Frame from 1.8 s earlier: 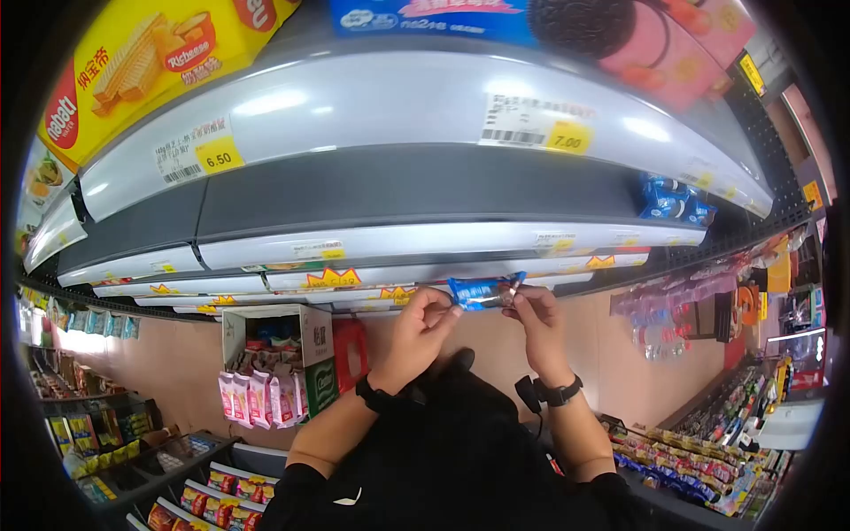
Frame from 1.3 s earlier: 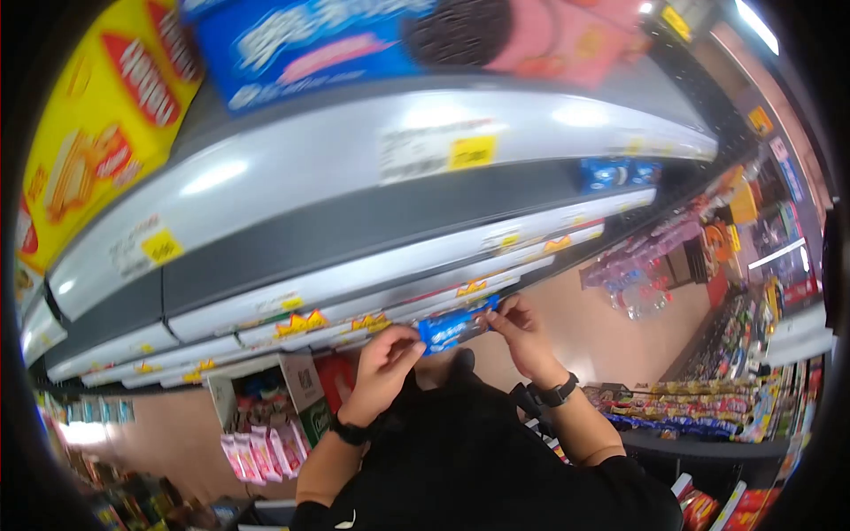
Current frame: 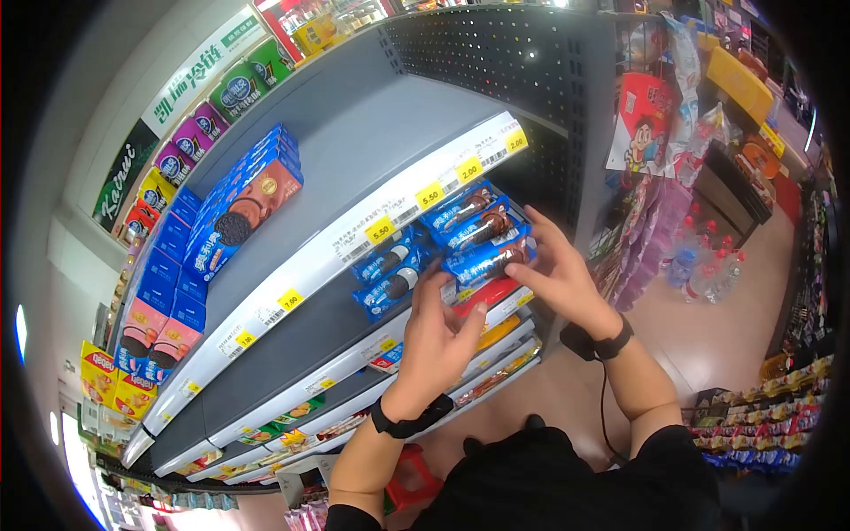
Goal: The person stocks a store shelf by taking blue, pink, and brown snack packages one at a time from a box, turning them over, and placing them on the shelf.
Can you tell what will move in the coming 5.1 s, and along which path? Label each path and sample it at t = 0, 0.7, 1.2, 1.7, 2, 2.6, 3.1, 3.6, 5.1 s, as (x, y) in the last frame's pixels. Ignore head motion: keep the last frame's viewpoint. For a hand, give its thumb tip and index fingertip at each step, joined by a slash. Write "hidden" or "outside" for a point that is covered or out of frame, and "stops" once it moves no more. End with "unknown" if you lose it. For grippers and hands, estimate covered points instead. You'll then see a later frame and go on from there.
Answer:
blue chocolate Oreo snack pack: (491, 259) (476, 227) (465, 230) stops
blue chocolate Oreo snack pack: hidden hidden hidden hidden hidden hidden (350, 404) (400, 415) (475, 229)
left hand: (481, 311)/(450, 279) (490, 285)/(444, 256) (487, 318)/(465, 287) (451, 417)/(446, 406) (395, 422)/(390, 414) (341, 392)/(336, 385) (329, 422)/(323, 414) (373, 441)/(358, 427) (481, 284)/(434, 240)
right hand: (513, 271)/(522, 233) (496, 240)/(507, 188) (500, 248)/(514, 189) (516, 269)/(522, 232) (419, 409)/(406, 395) (348, 394)/(351, 381) (373, 421)/(364, 390) (425, 427)/(421, 396) (480, 236)/(489, 214)

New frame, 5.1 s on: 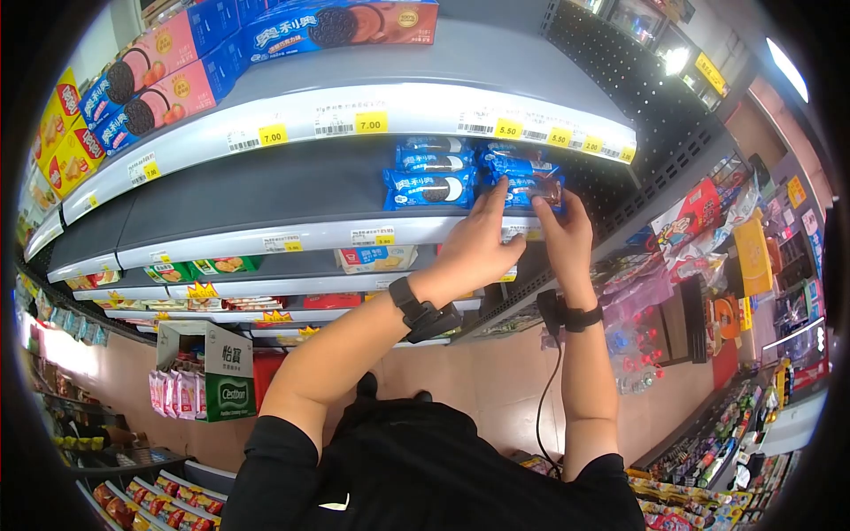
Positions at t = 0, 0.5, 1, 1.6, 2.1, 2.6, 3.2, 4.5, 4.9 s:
blue chocolate Oreo snack pack: hidden hidden hidden hidden hidden (295, 278) (420, 294) (526, 191) (524, 189)
left hand: (518, 238)/(500, 176) (509, 254)/(502, 196) (368, 321)/(373, 313) (295, 240)/(294, 232) (303, 244)/(300, 229) (274, 281)/(269, 272) (390, 316)/(387, 301) (521, 251)/(520, 204) (530, 255)/(533, 211)
right hand: (537, 201)/(549, 190) (534, 210)/(567, 186) (461, 293)/(459, 280) (296, 275)/(304, 245) (300, 263)/(301, 249) (301, 312)/(305, 275) (442, 316)/(467, 270) (552, 213)/(574, 192) (562, 211)/(573, 192)

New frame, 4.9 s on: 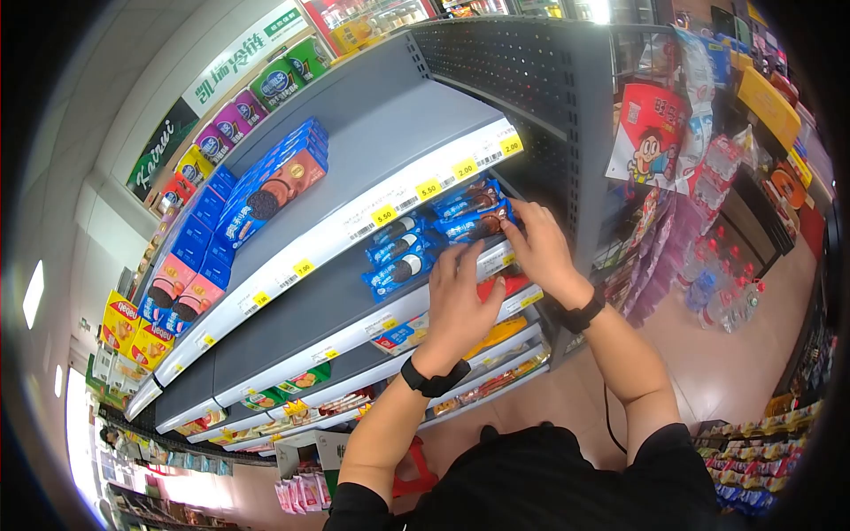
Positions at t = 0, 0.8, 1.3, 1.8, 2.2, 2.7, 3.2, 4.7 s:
left hand: (497, 283)/(477, 246) (493, 291)/(481, 261) (448, 434)/(443, 422) outside (431, 519)/(432, 518) outside outside (314, 513)/(315, 515)
right hand: (509, 226)/(511, 202) (508, 231)/(514, 193) (528, 347)/(524, 346) (508, 433)/(503, 425) (469, 454)/(462, 441) (402, 503)/(399, 491) (367, 498)/(365, 490) (306, 484)/(294, 474)

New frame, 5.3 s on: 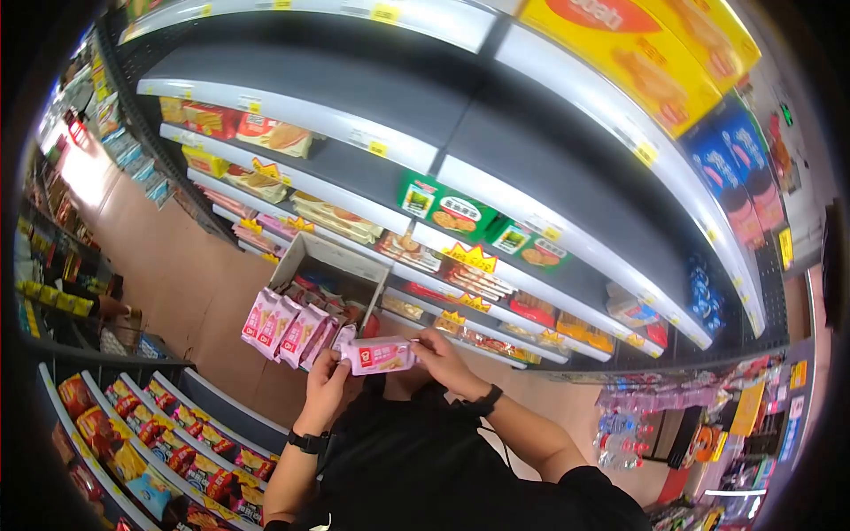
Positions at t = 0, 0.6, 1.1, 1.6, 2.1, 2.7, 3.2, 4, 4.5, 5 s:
pink wafer pack: (380, 354) (459, 370) (444, 370) (449, 370) (447, 372) (447, 382) (460, 373) (582, 356) (653, 322) (655, 318)
left hand: (348, 361)/(347, 362) (424, 361)/(424, 365) (408, 365)/(409, 370) (413, 364)/(412, 368) (410, 365)/(411, 369) (412, 372)/(411, 375) (427, 368)/(427, 373) (572, 365)/(569, 350) (651, 320)/(648, 309) (654, 320)/(651, 308)
right hand: (413, 346)/(411, 340) (500, 368)/(494, 370) (486, 363)/(483, 369) (488, 365)/(486, 368) (487, 367)/(485, 369) (489, 381)/(486, 380) (498, 381)/(498, 372) (616, 368)/(613, 361) (679, 339)/(677, 331) (678, 337)/(676, 329)

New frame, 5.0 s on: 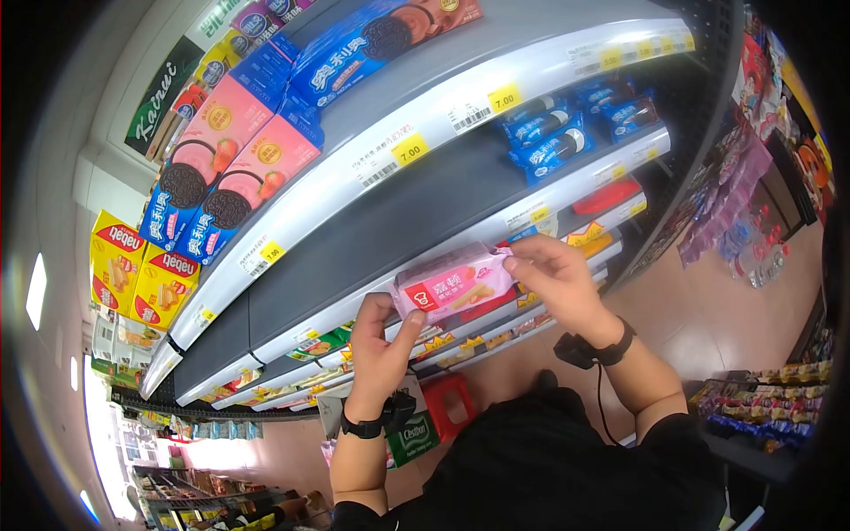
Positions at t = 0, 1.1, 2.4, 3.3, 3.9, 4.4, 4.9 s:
pink wafer pack: (454, 284) (447, 204) stops
pink wafer pack: (360, 456) (360, 456) (360, 456) (360, 456) (360, 456) (352, 458) (338, 447)
left hand: (419, 313)/(407, 304) (424, 244)/(409, 239) (449, 373)/(443, 361) (398, 441)/(402, 437) (357, 477)/(362, 477) (358, 474)/(361, 475) (331, 467)/(332, 466)
right hand: (509, 264)/(503, 254) (493, 218)/(491, 170) (513, 346)/(509, 340) (442, 420)/(436, 408) (369, 448)/(364, 442) (357, 447)/(351, 438) (349, 425)/(350, 422)

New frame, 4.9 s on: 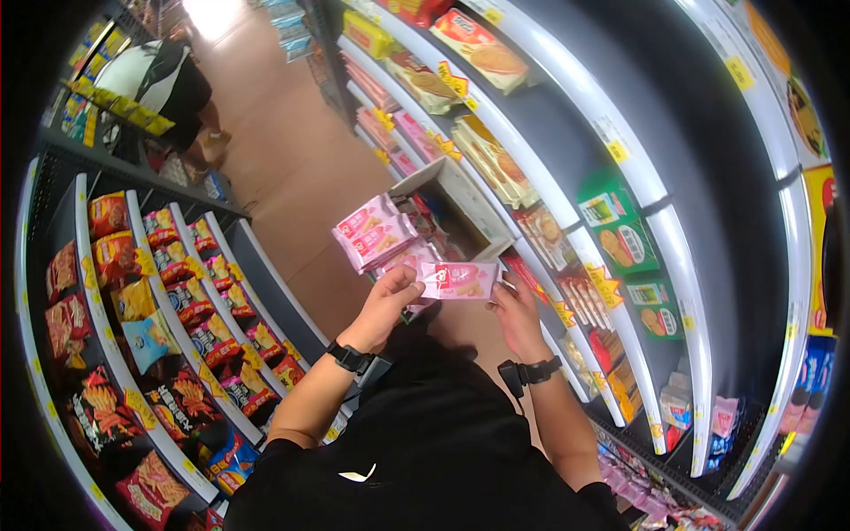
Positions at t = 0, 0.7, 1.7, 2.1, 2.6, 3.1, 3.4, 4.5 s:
pink wafer pack: (458, 280) (525, 320) (617, 387) (687, 435) (715, 427) (722, 414) stops
left hand: (419, 284)/(420, 283) (488, 303)/(489, 302) (602, 394)/(611, 375) (681, 438)/(701, 428) (711, 433)/(725, 414) (721, 423)/(735, 404) (714, 421)/(732, 404) (572, 395)/(577, 383)
right hand: (500, 286)/(496, 278) (562, 340)/(563, 331) (624, 409)/(640, 392) (681, 456)/(699, 453) (713, 455)/(726, 451) (716, 442)/(732, 442) (714, 445)/(734, 448) (588, 423)/(592, 411)

